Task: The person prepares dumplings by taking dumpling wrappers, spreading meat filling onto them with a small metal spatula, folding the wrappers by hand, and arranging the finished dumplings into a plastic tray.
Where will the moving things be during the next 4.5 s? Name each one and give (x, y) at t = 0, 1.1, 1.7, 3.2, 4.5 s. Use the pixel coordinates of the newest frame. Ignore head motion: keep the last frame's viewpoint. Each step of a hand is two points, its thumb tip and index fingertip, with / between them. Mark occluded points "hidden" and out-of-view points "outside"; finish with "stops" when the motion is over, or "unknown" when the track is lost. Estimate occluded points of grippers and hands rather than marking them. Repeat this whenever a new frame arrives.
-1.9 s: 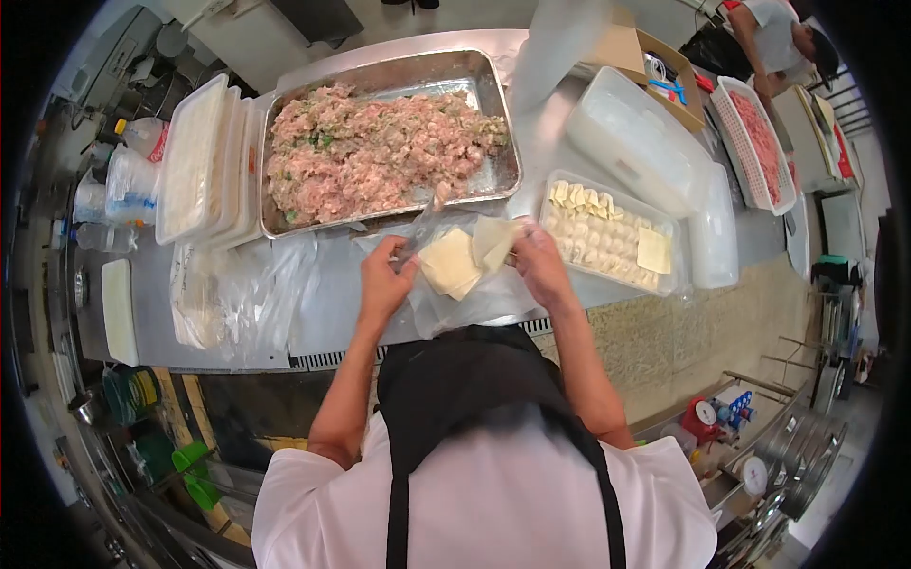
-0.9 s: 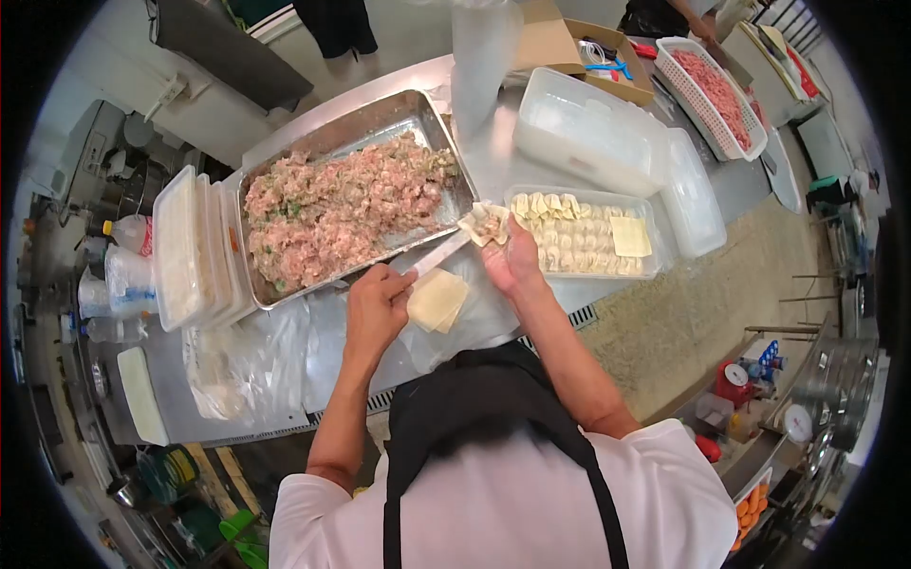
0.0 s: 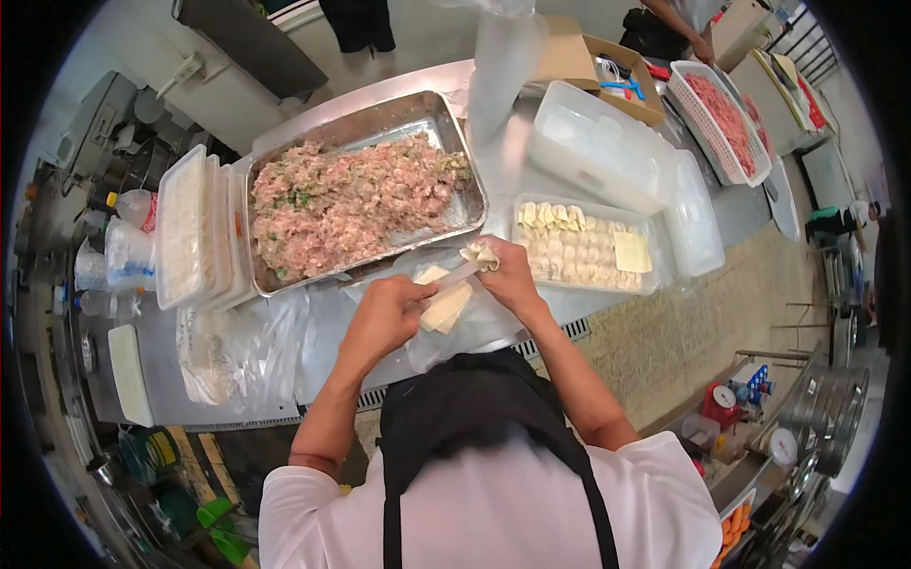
small metal spatula: (453, 277) (379, 255) (331, 263) (413, 262) (357, 246)
square dumpling wrapper: (481, 256) (597, 219) hidden hidden hidden
square dumpling wrapper: (444, 300) (444, 300) (436, 291) (443, 240) (477, 245)
left hand: (417, 303)/(434, 283) (358, 301)/(358, 274) (311, 303)/(312, 284) (375, 291)/(389, 277) (318, 267)/(333, 251)
right hand: (475, 260)/(474, 238) (586, 223)/(602, 216) (431, 295)/(435, 291) (462, 225)/(437, 218) (495, 228)/(470, 218)

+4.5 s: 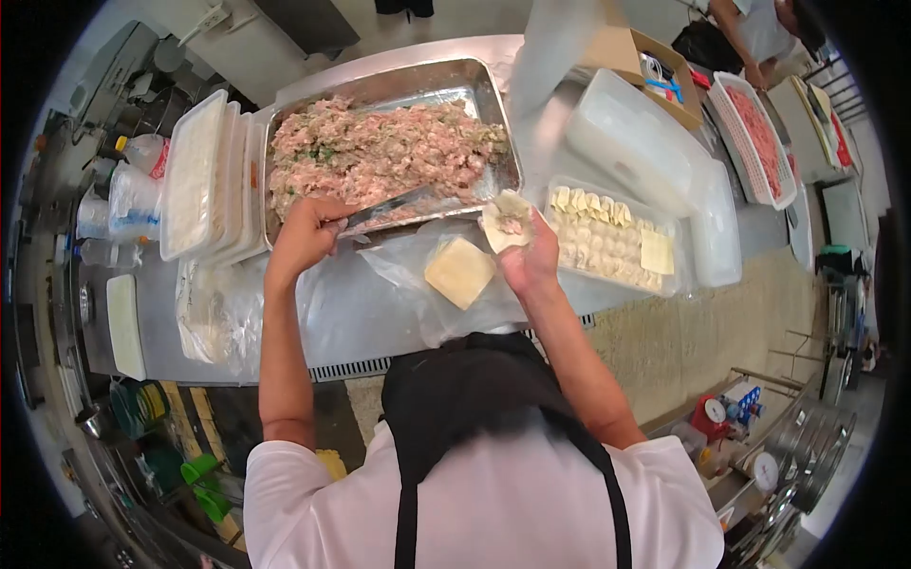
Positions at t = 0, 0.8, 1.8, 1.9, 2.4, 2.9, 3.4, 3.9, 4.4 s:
small metal spatula: (384, 208) (470, 227) (485, 246) (477, 260) (472, 234) (402, 217) (381, 235) (386, 184) (387, 189)
square dumpling wrapper: (508, 222) (500, 212) (528, 226) (513, 238) (476, 260) (385, 266) (617, 270) (672, 246) (675, 232)
left hand: (339, 226)/(358, 211) (418, 245)/(436, 230) (438, 276)/(457, 255) (431, 284)/(451, 264) (462, 274)/(450, 265) (415, 279)/(396, 279) (376, 251)/(359, 257) (407, 236)/(390, 240) (408, 238)/(390, 243)
right hand: (532, 207)/(507, 194) (526, 200)/(500, 187) (496, 246)/(516, 206) (500, 239)/(508, 219) (498, 222)/(479, 224) (421, 236)/(407, 239) (666, 262)/(637, 272) (667, 242)/(673, 235) (657, 240)/(667, 218)

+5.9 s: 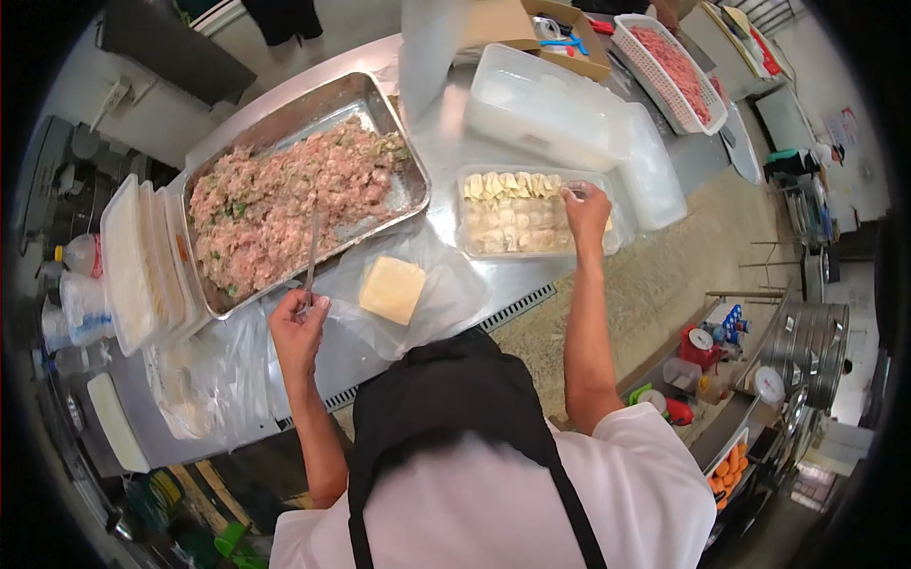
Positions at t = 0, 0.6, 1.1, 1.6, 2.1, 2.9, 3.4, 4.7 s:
small metal spatula: (312, 259) (287, 266) (292, 257) (296, 249) (346, 248) (375, 258) (342, 261) (343, 246)
square dumpling wrapper: (393, 289) (383, 279) (395, 268) (435, 257) (393, 240) (399, 228) (420, 238) (579, 184)
left hand: (326, 300)/(319, 306) (289, 303)/(278, 295) (272, 271)/(277, 266) (271, 267)/(276, 259) (313, 287)/(320, 267) (346, 298)/(355, 282) (321, 315)/(326, 295) (326, 303)/(321, 278)
right hand: (566, 190)/(572, 184) (373, 309)/(373, 294) (406, 251)/(403, 258) (449, 237)/(428, 235) (417, 216)/(390, 211) (424, 215)/(396, 204) (402, 248)/(409, 232) (569, 186)/(583, 176)

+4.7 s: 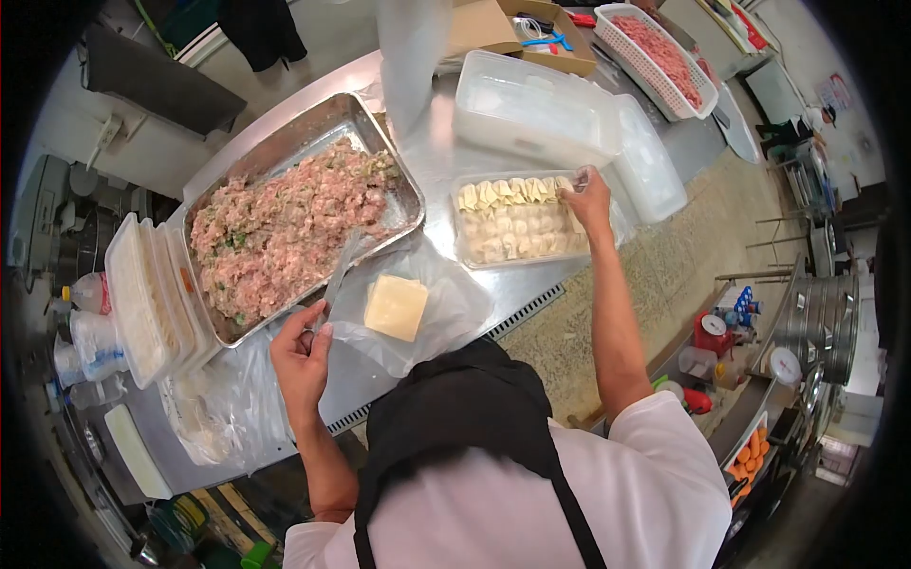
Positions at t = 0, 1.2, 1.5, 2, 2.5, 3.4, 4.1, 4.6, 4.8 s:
small metal spatula: (340, 270) (281, 283) (271, 296) (295, 278) (317, 262) (363, 242) (356, 266) (308, 285) (317, 280)
square dumpling wrapper: hidden (584, 210) (624, 217) (513, 277) (474, 269) (459, 230) (453, 223) (449, 227) (436, 241)
left hand: (329, 328)/(322, 303) (278, 326)/(272, 302) (247, 317)/(251, 295) (282, 278)/(283, 275) (291, 289)/(302, 276) (336, 265)/(350, 247) (315, 316)/(332, 287) (273, 303)/(279, 294) (279, 304)/(295, 287)
right hand: (563, 187)/(577, 176) (588, 210)/(594, 210) (661, 206)/(627, 191) (533, 241)/(515, 251) (521, 261)/(485, 250) (486, 218)/(464, 209) (475, 208)/(456, 200) (472, 212)/(452, 204) (458, 220)/(435, 214)

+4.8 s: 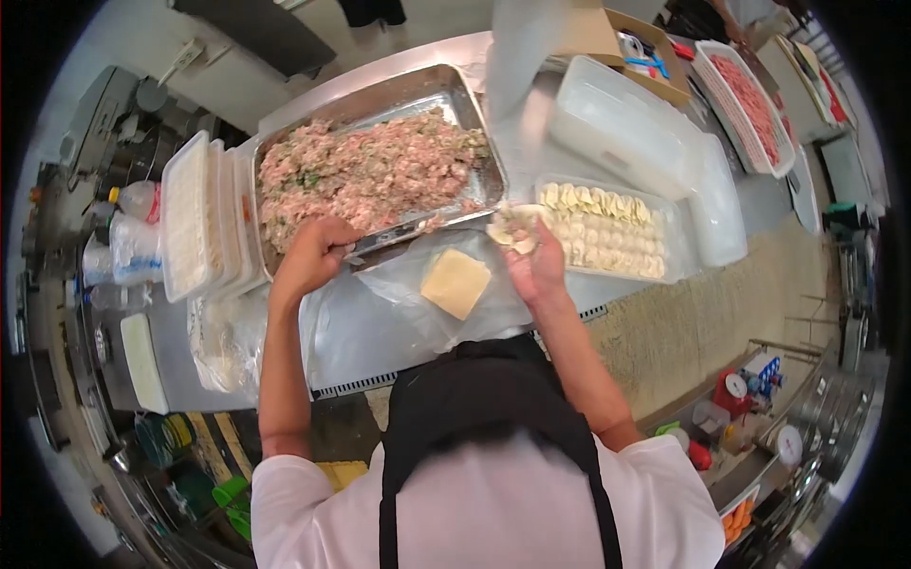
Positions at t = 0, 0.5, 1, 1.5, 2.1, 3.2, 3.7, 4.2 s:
small metal spatula: (390, 236) (474, 238) (473, 270) (411, 223) (385, 232) hidden hidden hidden
square dumpling wrapper: (517, 228) (506, 219) (496, 250) (665, 217) (651, 216) hidden hidden hidden
left hand: (344, 250)/(366, 238) (426, 275)/(444, 257) (429, 299)/(449, 281) (372, 273)/(379, 247) (359, 273)/(364, 246) (430, 201)/(428, 202) (448, 196)/(445, 199) (400, 215)/(398, 214)
right hand: (540, 214)/(519, 202) (528, 207)/(505, 197) (492, 255)/(489, 232) (663, 208)/(664, 221) (650, 215)/(657, 208) (488, 229)/(476, 219) stops

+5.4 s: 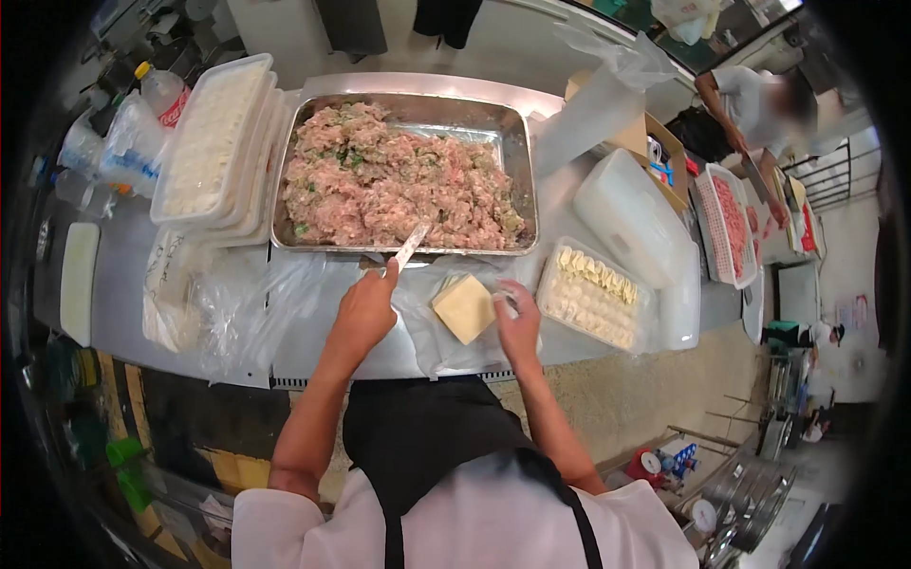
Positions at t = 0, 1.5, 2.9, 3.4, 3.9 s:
small metal spatula: (408, 248) (419, 239) (420, 237) (420, 236) (427, 235)
left hand: (381, 298)/(391, 259) (382, 280)/(399, 249) (396, 285)/(400, 253) (390, 283)/(401, 248) (391, 278)/(404, 247)
right hand: (495, 299)/(504, 279) (456, 322)/(461, 270) (454, 336)/(465, 273) (468, 333)/(474, 311) (464, 319)/(467, 313)

